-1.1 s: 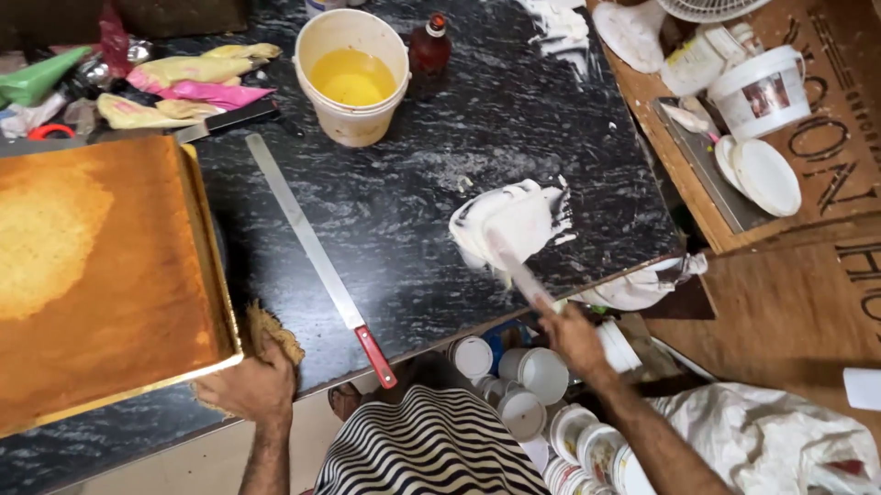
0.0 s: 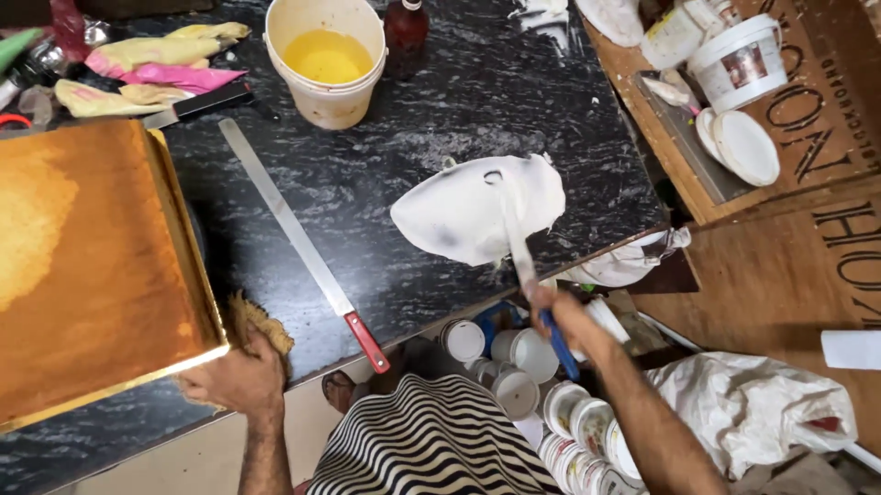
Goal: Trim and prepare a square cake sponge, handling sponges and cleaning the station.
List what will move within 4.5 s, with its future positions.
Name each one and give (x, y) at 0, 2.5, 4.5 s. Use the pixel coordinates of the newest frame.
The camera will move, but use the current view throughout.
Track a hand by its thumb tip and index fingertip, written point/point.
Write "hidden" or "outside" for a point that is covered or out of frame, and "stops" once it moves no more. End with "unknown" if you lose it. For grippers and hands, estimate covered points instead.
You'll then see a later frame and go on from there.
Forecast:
blue-handled palette knife: (527, 272) (557, 255) (557, 255)
left hand: (255, 328)/(211, 319) (682, 445)/(699, 433) unknown
right hand: (542, 286)/(533, 294) outside unknown

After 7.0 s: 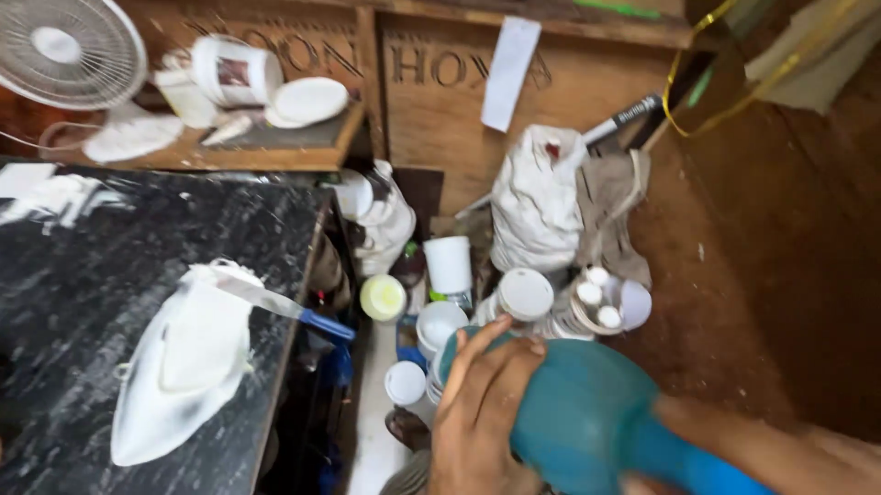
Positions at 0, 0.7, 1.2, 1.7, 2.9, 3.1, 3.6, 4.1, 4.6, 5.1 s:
blue-handled palette knife: (284, 307) (284, 307) (284, 307) (284, 307) (212, 465) (232, 369) (274, 316) (261, 352) (250, 386) (212, 430)
teal plastic water bottle: (592, 412) (873, 41) hidden hidden hidden hidden hidden hidden hidden hidden
left hand: (542, 411)/(536, 350) (584, 431)/(482, 254) outside/(476, 436) outside outside outside outside outside outside outside
right hand: (666, 471)/(645, 381) (736, 146)/outside unknown

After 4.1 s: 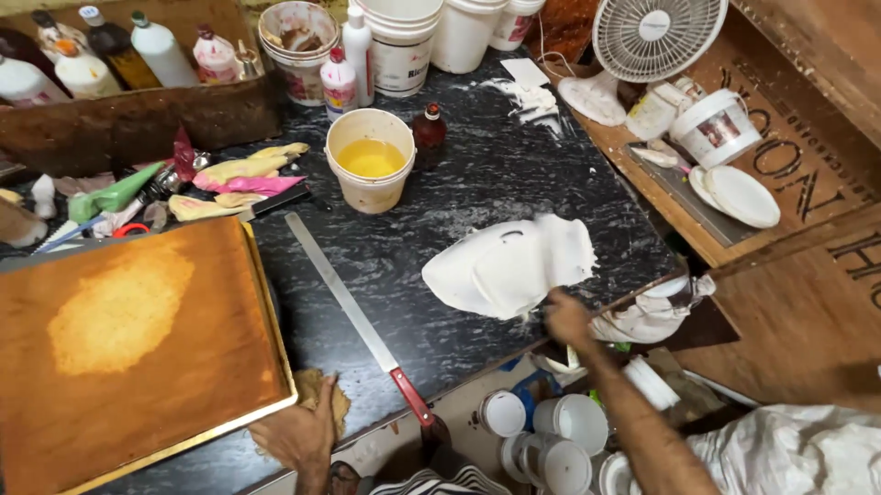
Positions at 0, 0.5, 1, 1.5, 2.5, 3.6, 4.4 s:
blue-handled palette knife: (553, 279) (524, 289) (494, 293) (540, 320) (452, 327) (439, 294) (478, 318)
left hand: (330, 377)/(256, 383) (302, 382)/(278, 375) (296, 384)/(269, 373) (299, 379)/(273, 370) (301, 378)/(281, 374) (301, 385)/(278, 379) (306, 386)/(276, 381)
right hand: (546, 312)/(541, 285) (526, 324)/(526, 309) (520, 325)/(516, 308) (558, 348)/(548, 348) (466, 344)/(456, 332) (466, 323)/(469, 295) (502, 365)/(498, 334)

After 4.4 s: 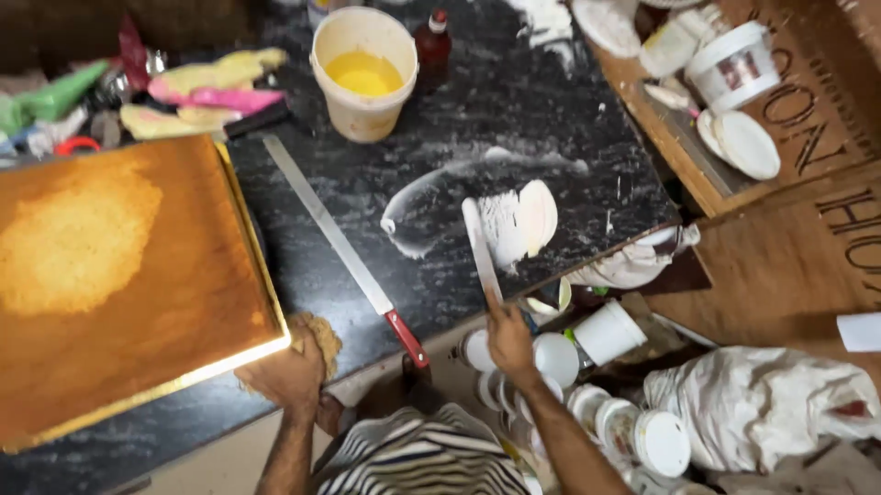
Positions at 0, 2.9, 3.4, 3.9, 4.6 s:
blue-handled palette knife: (485, 268) (498, 267) (598, 235) (585, 240) (615, 259)
square sponge cake on gold board: (121, 282) hidden (153, 300) (192, 312) (171, 310)
right hand: (496, 316)/(496, 286) (527, 295)/(519, 276) (599, 264)/(598, 242) (572, 274)/(568, 249) (608, 281)/(610, 260)

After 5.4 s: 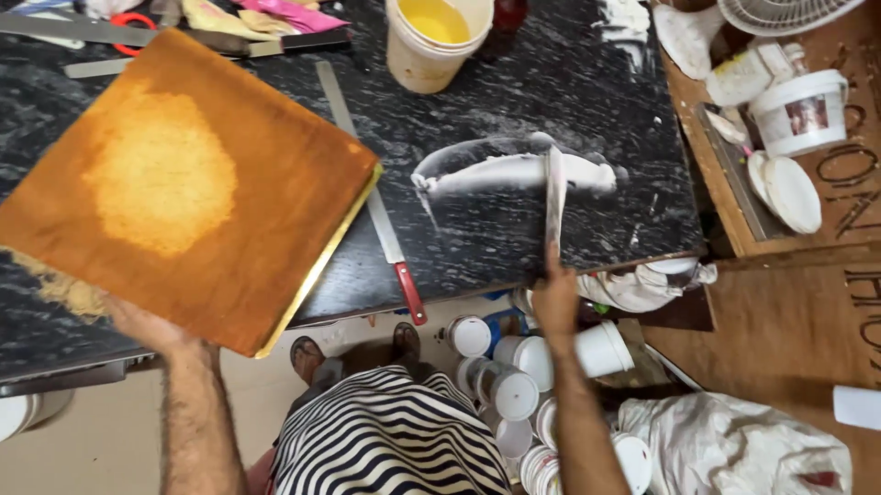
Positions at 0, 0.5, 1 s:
blue-handled palette knife: (553, 227) (501, 277) (568, 232)
square sponge cake on gold board: (186, 190) (185, 201) (168, 191)
left hand: (112, 278)/(116, 251) (102, 298)/(110, 275) (58, 270)/(76, 241)
right hand: (537, 278)/(551, 237) (496, 314)/(488, 312) (590, 273)/(580, 244)

